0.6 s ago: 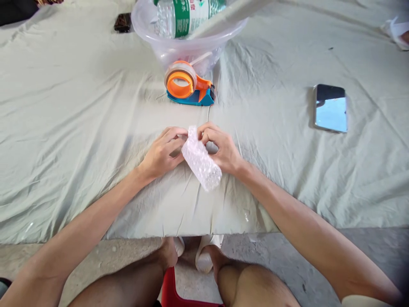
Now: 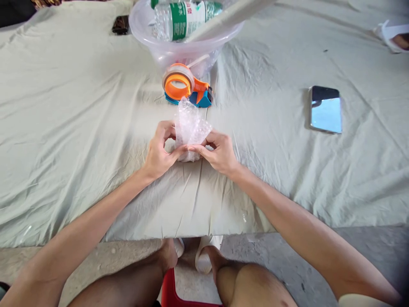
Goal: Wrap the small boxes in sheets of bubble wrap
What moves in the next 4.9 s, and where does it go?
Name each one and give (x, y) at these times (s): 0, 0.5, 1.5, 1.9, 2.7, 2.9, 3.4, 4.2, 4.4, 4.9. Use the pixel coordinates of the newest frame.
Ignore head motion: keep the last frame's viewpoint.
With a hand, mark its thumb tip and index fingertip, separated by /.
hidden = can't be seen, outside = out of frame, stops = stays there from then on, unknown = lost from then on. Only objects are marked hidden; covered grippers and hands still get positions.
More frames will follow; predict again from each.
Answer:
bubble wrap sheet: (190, 131) (187, 132) (187, 147) (187, 150) (194, 152) (195, 157) stops
left hand: (191, 150)/(182, 129) (187, 142)/(173, 114) (193, 159)/(186, 138) (190, 159)/(188, 130) (191, 165)/(190, 142) (192, 168)/(194, 151) (193, 163)/(194, 147) (191, 164)/(191, 152) (194, 167)/(199, 149) (193, 167)/(198, 154)
right hand: (186, 146)/(203, 154) (185, 144)/(195, 147) (192, 140)/(181, 138) (191, 142)/(184, 142) (190, 164)/(190, 144) (193, 164)/(195, 154) (214, 137)/(196, 153) (196, 144)/(197, 152) (193, 145)/(197, 151) (219, 115)/(206, 123)

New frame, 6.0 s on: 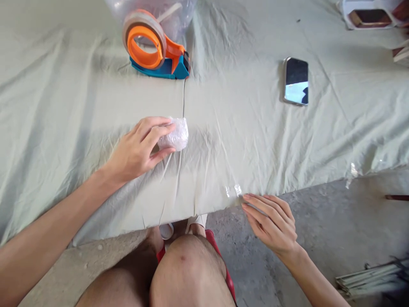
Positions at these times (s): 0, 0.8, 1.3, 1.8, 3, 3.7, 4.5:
strip of clear tape: (237, 191) (200, 146) (171, 110) (169, 113) hidden hidden hidden
left hand: (173, 148)/(174, 128) (173, 146)/(177, 128) (176, 145)/(178, 129) (177, 145)/(178, 130) (177, 144)/(169, 132) (176, 147)/(170, 118) (177, 150)/(169, 116)
right hand: (247, 203)/(239, 208) (217, 98)/(217, 95) (181, 105)/(170, 111) (177, 107)/(169, 113) (168, 119)/(171, 124) (174, 143)/(170, 142) (183, 125)/(169, 134)

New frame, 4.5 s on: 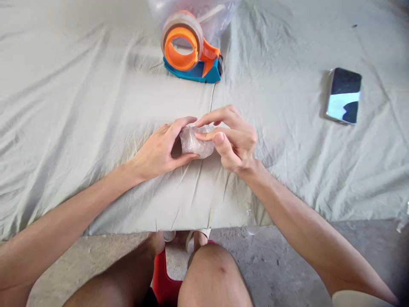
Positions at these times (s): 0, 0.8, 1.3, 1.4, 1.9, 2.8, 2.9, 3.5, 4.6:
bubble wrap sheet: (197, 141) (193, 137) (186, 140) (186, 137) (185, 136) (189, 129) stops
strip of clear tape: hidden hidden hidden hidden hidden hidden hidden (201, 133) (284, 193)
left hand: (199, 158)/(196, 123) (191, 147)/(203, 113) (195, 148)/(195, 109) (194, 147)/(193, 108) (193, 145)/(194, 109) (185, 137)/(195, 117) (184, 137)/(196, 118) (184, 136)/(196, 117) (181, 133)/(192, 115)
right hand: (215, 136)/(195, 142) (196, 140)/(187, 119) (195, 144)/(189, 134) (194, 142)/(191, 135) (194, 138)/(195, 139) (202, 136)/(187, 121) (200, 137)/(188, 127) (201, 133)/(201, 134) (273, 180)/(300, 147)

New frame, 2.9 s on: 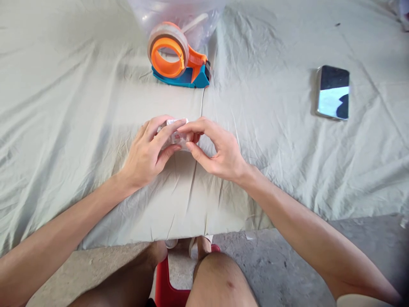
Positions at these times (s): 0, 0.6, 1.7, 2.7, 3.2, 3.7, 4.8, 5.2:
bubble wrap sheet: (178, 134) (179, 133) (178, 135) (177, 135) (179, 136) (171, 140) (173, 133) (182, 133)
strip of clear tape: hidden (188, 139) (271, 198) (250, 209) (245, 212) stops
left hand: (175, 143)/(186, 123) (175, 142)/(185, 122) (171, 139)/(181, 121) (172, 139)/(180, 120) (174, 140)/(179, 119) (174, 144)/(174, 126) (168, 129)/(164, 115) (176, 135)/(172, 109)
right hand: (189, 143)/(176, 134) (187, 139)/(190, 140) (261, 183)/(281, 150) (256, 203)/(262, 161) (228, 172)/(227, 118) (174, 146)/(166, 130) (172, 134)/(171, 120) (190, 121)/(186, 120)

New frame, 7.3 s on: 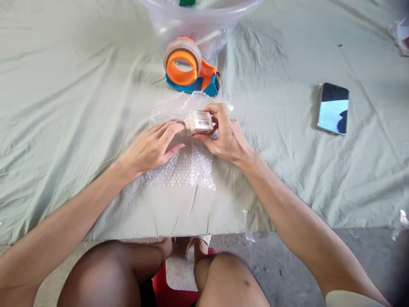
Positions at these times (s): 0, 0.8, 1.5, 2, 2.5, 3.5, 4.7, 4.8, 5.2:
bubble wrap sheet: (182, 149) (188, 141) (190, 143) (192, 144) stops
small box with barcode: (200, 122) (244, 97) (245, 102) (245, 102) (245, 102) (243, 98) (193, 121) stops
left hand: (180, 142)/(186, 129) (180, 146)/(185, 123) (177, 142)/(184, 123) (174, 137)/(181, 120) (174, 134)/(176, 117) (174, 135)/(177, 118) (174, 138)/(173, 106) (174, 138)/(173, 106) (175, 138)/(176, 110)
right hand: (191, 136)/(197, 111) (234, 103)/(244, 84) (191, 142)/(189, 111) (196, 140)/(192, 116) (196, 140)/(193, 115) (236, 106)/(241, 82) (217, 116)/(208, 93) (236, 106)/(225, 83) (198, 132)/(192, 106)

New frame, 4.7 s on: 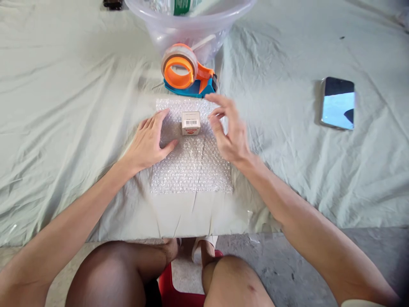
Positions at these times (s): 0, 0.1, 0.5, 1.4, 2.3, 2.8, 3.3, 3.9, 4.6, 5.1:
left hand: (174, 141)/(172, 110) (174, 141)/(171, 110) (174, 141)/(174, 114) (168, 131)/(167, 109) (169, 127)/(175, 120) (178, 132)/(185, 125) (174, 129)/(188, 128) (187, 116)/(191, 112) (189, 118)/(187, 122) (194, 122)/(189, 103)
right hand: (213, 117)/(204, 95) (232, 107)/(220, 85) (197, 134)/(190, 109) (212, 120)/(218, 103) (200, 122)/(198, 122) (195, 126)/(185, 127) (196, 126)/(186, 136) (196, 122)/(193, 126) (191, 126)/(195, 108) (190, 130)/(190, 104)

